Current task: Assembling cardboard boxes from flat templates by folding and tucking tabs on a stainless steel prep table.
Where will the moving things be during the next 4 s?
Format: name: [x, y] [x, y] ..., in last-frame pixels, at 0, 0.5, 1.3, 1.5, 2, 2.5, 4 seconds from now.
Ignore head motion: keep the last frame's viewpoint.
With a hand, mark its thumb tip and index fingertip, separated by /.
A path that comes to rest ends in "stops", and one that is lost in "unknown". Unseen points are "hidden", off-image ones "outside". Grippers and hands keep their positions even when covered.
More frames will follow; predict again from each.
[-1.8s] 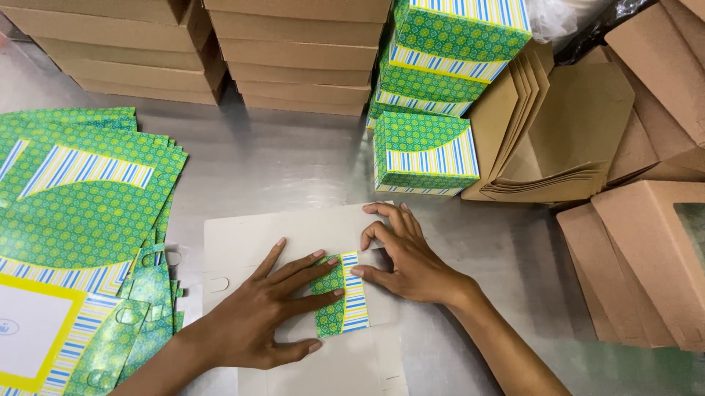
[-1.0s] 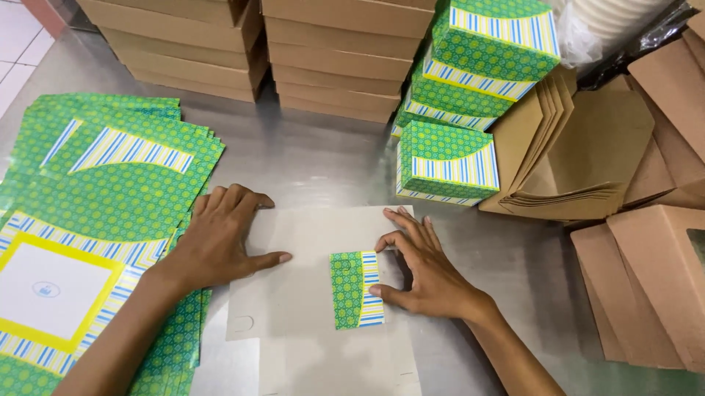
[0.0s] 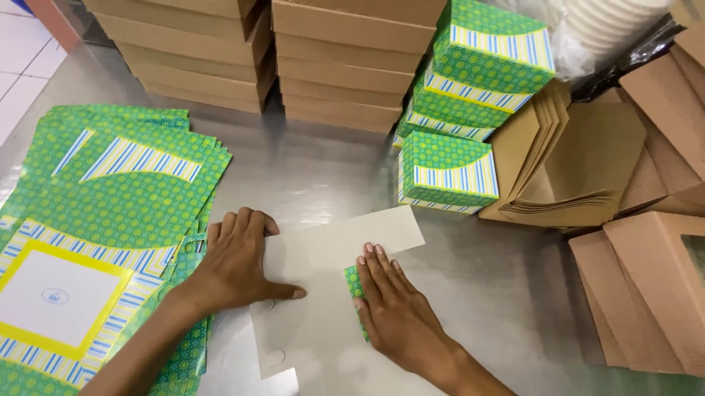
green patterned cardboard box template: [347, 311] [361, 308] [360, 302] stops
left hand: [302, 297]/[275, 237] [300, 278]/[282, 270] [301, 315]/[296, 254] [301, 311]/[294, 207] [323, 330]/[338, 240] [329, 289]/[342, 267] [339, 327]/[335, 229]
right hand: [363, 302]/[358, 259] [365, 299]/[380, 258] [370, 291]/[353, 248] [370, 290]/[354, 247] [356, 302]/[362, 257] [354, 294]/[348, 248] [353, 295]/[351, 245]

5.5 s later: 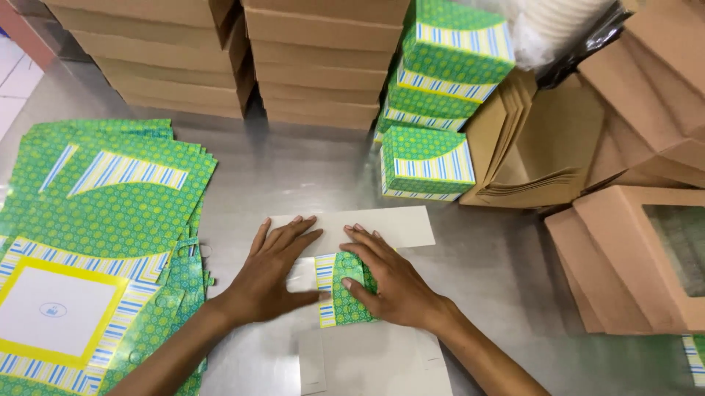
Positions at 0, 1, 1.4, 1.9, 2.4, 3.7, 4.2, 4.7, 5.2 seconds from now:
green patterned cardboard box template: [354, 291] [363, 263] [371, 297] [344, 267] [350, 287] [345, 290] [347, 289] [353, 289] [348, 292]
left hand: [328, 297]/[323, 233] [296, 263]/[337, 278] [297, 298]/[344, 271] [287, 261]/[290, 228] [261, 270]/[240, 263] [345, 335]/[361, 281] stops
right hand: [344, 281]/[340, 249] [446, 251]/[430, 226] [413, 250]/[406, 251] [399, 244]/[399, 234] [423, 271]/[422, 257] [377, 261]/[373, 242] [379, 277]/[376, 237] [383, 325]/[374, 229] [380, 287]/[374, 231]

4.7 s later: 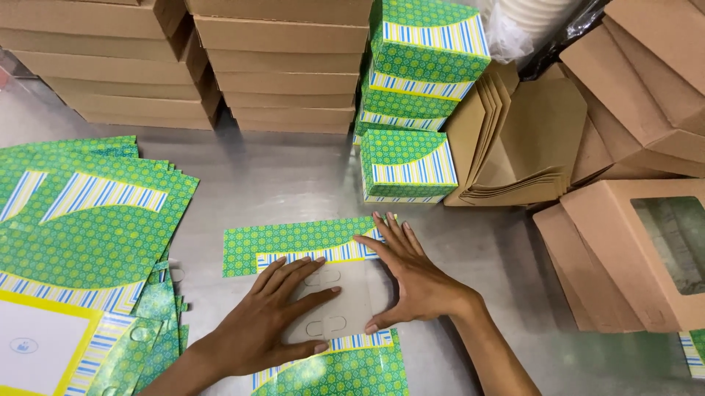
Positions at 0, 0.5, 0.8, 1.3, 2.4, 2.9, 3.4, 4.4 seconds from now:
green patterned cardboard box template: [333, 300] [328, 304] [328, 302] [318, 306] [318, 306] [318, 307] [331, 306] [268, 355]
left hand: [327, 349]/[342, 292] [326, 350]/[341, 293] [312, 329]/[331, 283] [281, 283]/[289, 245] [287, 305]/[287, 238] [287, 298]/[296, 248] [294, 368]/[287, 286] outside/[281, 368]
right hand: [366, 335]/[353, 236] [362, 295]/[353, 238] [358, 263]/[353, 239] [343, 307]/[307, 281] [340, 309]/[305, 282] [317, 326]/[313, 275] [363, 300]/[356, 265] [367, 298]/[368, 302]

